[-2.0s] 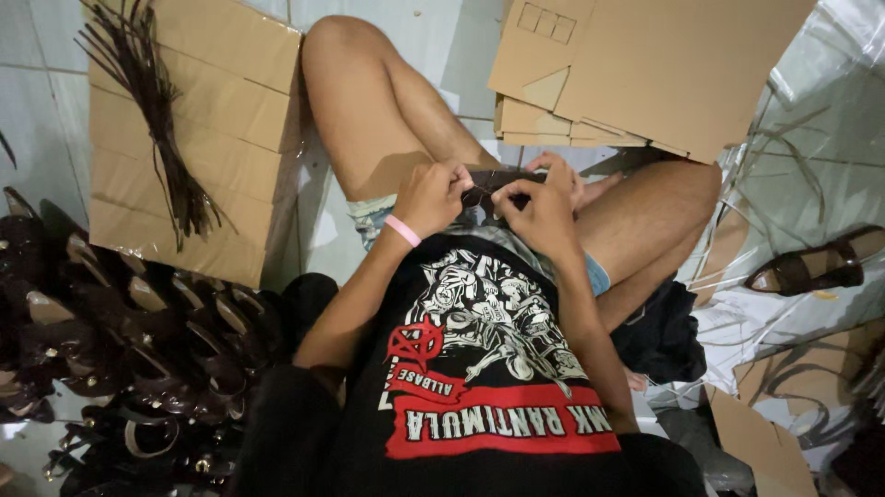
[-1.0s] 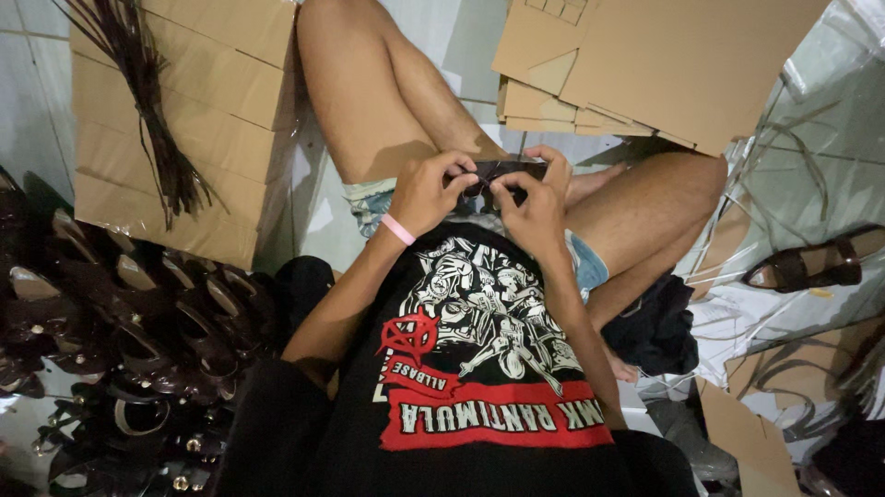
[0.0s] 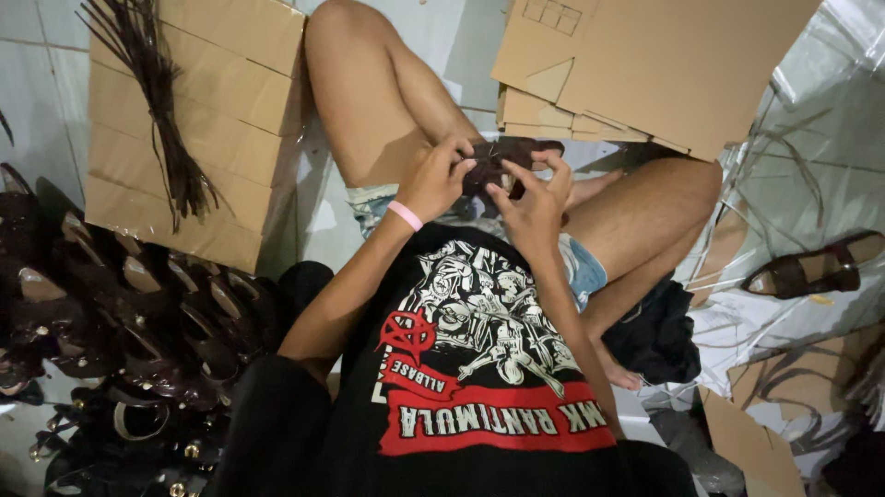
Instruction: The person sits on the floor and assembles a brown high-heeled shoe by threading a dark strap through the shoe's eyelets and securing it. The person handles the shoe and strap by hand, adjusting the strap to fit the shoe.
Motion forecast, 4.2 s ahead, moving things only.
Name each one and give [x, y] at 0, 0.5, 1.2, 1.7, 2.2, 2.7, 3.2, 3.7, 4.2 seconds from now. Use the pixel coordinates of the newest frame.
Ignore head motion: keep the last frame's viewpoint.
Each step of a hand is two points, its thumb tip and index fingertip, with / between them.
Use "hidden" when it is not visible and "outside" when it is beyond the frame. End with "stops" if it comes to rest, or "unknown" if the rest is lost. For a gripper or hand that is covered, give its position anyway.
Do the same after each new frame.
brown sandal: [501, 162] [494, 172] [492, 172] [488, 170] [492, 164] [491, 164] [488, 178] stops
left hand: [471, 161]/[467, 153] [471, 167]/[468, 165] [467, 164]/[465, 163] [467, 162]/[465, 163] [461, 163]/[458, 151] [468, 172]/[462, 148] [479, 165]/[470, 161] [480, 185]/[465, 152] [478, 188]/[463, 149]
right hand: [493, 188]/[506, 165] [492, 178]/[499, 170] [493, 181]/[501, 175] [481, 177]/[483, 164] [500, 179]/[507, 161] [496, 176]/[501, 164] [502, 157]/[510, 150] [499, 165]/[509, 158] [513, 166]/[521, 155]

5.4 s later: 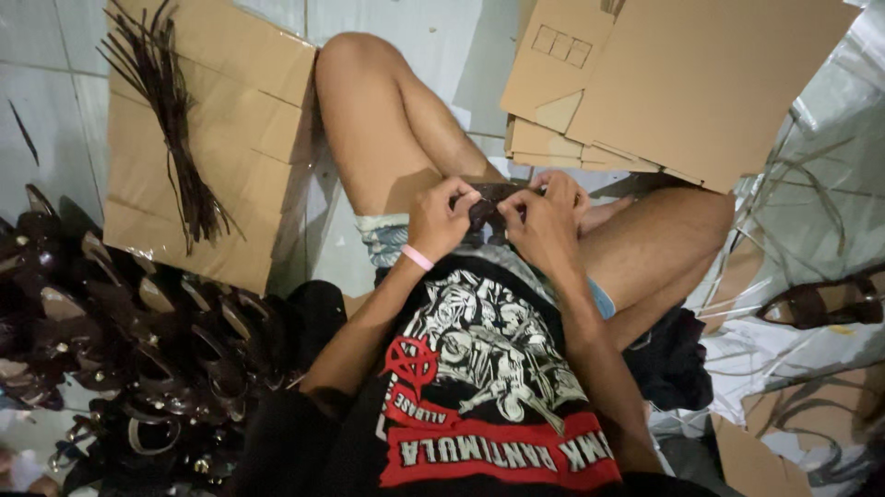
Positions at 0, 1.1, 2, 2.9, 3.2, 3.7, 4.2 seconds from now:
brown sandal: [494, 204] [488, 201] [485, 197] [491, 202] [498, 203] [469, 204] [464, 203]
left hand: [473, 193]/[470, 195] [477, 217]/[465, 175] [473, 201]/[470, 191] [469, 205]/[466, 191] [467, 204]/[460, 179] [442, 207]/[434, 172] [468, 217]/[450, 170]
right hand: [503, 209]/[510, 204] [514, 186]/[515, 178] [486, 193]/[489, 183] [513, 187]/[516, 168] [539, 197]/[533, 172] [494, 242]/[495, 192] [493, 202]/[493, 194]

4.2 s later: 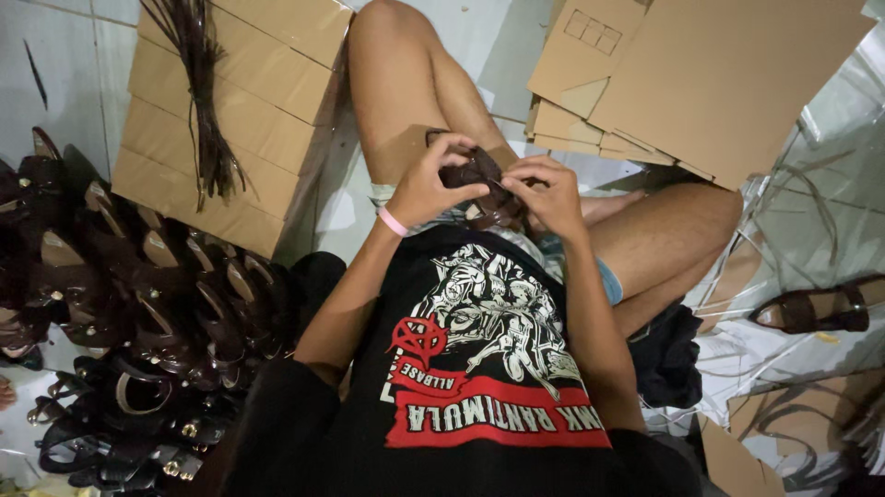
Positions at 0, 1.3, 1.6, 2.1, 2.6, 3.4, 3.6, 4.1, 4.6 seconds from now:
left hand: [484, 192]/[470, 145] [491, 181]/[470, 140] [488, 182]/[466, 142] [478, 171]/[467, 137] [469, 176]/[471, 164] [466, 173]/[469, 161] [465, 169]/[466, 156] [461, 187]/[472, 175] [469, 179]/[477, 168]
right hand: [508, 182]/[508, 175] [502, 175]/[504, 179] [505, 175]/[499, 178] [517, 168]/[512, 161] [508, 183]/[504, 183] [488, 179]/[495, 170] [489, 181]/[497, 171] [486, 196]/[496, 174] [497, 191]/[505, 180]

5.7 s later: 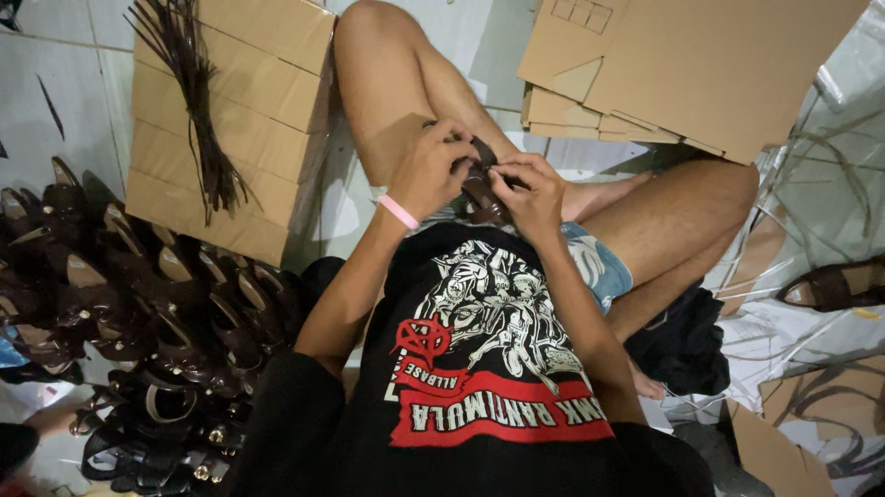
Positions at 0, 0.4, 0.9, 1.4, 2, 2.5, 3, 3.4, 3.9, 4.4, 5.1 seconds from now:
left hand: [467, 165]/[475, 158] [457, 161]/[461, 138] [480, 174]/[459, 116] [477, 177]/[462, 125] [472, 178]/[479, 159] [482, 167]/[486, 156] [471, 172]/[471, 167] [473, 163]/[456, 171] [470, 168]/[460, 166] [468, 164]/[463, 153] [462, 167]/[461, 139]
right hand: [492, 175]/[497, 165] [527, 158]/[513, 154] [519, 162]/[508, 155] [497, 172]/[502, 156] [496, 164]/[497, 162] [498, 165]/[496, 164] [492, 168]/[492, 168] [502, 173]/[504, 168] [487, 168]/[492, 150] [493, 161]/[491, 153] [506, 160]/[497, 157]

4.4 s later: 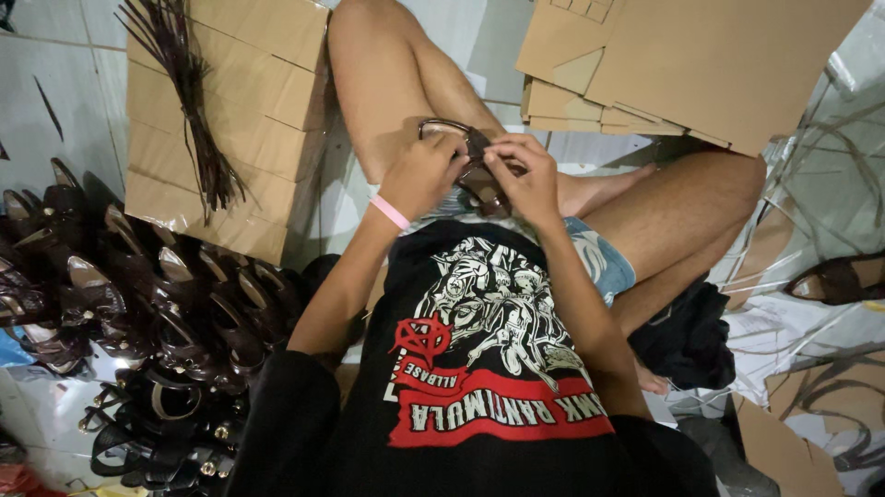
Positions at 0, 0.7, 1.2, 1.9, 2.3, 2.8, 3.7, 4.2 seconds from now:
brown sandal: [476, 167] [477, 167] [479, 164] [376, 146] [301, 136] stops
bundle of dark straps: [189, 104] [189, 104] [189, 104] [189, 104] [189, 104] [187, 98] [437, 141] [409, 127]
left hand: [466, 160]/[461, 149] [460, 163]/[459, 135] [467, 150]/[461, 121] [351, 113]/[337, 82] [212, 106]/[192, 103] [221, 79]/[210, 75] [468, 151]/[470, 128] [419, 148]/[421, 126]
right hand: [492, 156]/[490, 148] [505, 155]/[497, 152] [510, 158]/[504, 150] [571, 141]/[566, 131] [651, 131]/[647, 122] [640, 124]/[636, 114] [505, 102]/[501, 101] [592, 59]/[581, 68]

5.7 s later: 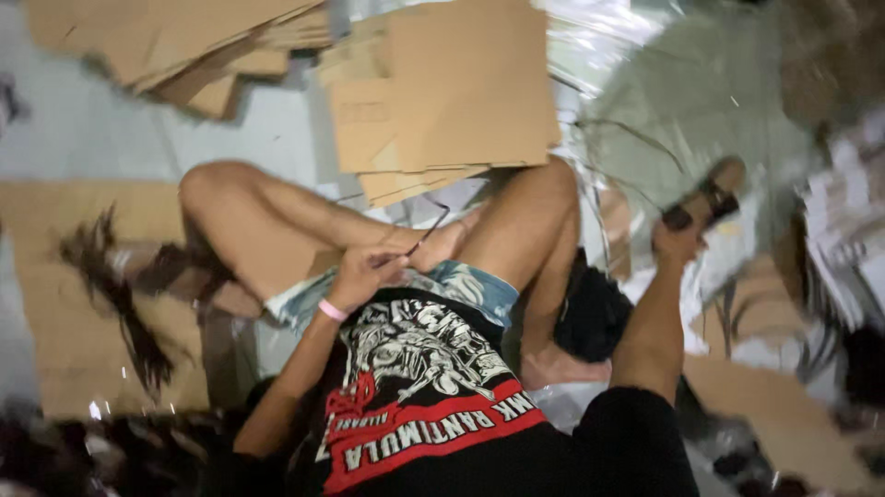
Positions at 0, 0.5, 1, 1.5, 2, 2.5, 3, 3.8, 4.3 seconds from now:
brown sandal: [702, 202] [674, 134] [413, 113] [413, 113] [404, 105] [410, 176] [412, 184] [401, 190] [386, 192]
thin dark strap: [426, 232] [371, 162] [461, 158] [493, 197] [515, 171] [518, 186] [513, 201] [501, 228] [476, 254]
left hand: [403, 261]/[407, 253] [368, 242]/[367, 229] [416, 225]/[412, 209] [430, 196]/[423, 175] [420, 46]/[422, 57] [449, 199]/[438, 167] [449, 203]/[448, 201] [447, 235]/[445, 226] [435, 233]/[432, 219]
right hand: [653, 212]/[708, 204] [684, 186]/[684, 173] [451, 145]/[449, 130] [478, 197]/[470, 200] [487, 161]/[487, 155] [482, 181]/[489, 175] [469, 194]/[474, 189] [464, 214]/[469, 208] [445, 217]/[448, 210]

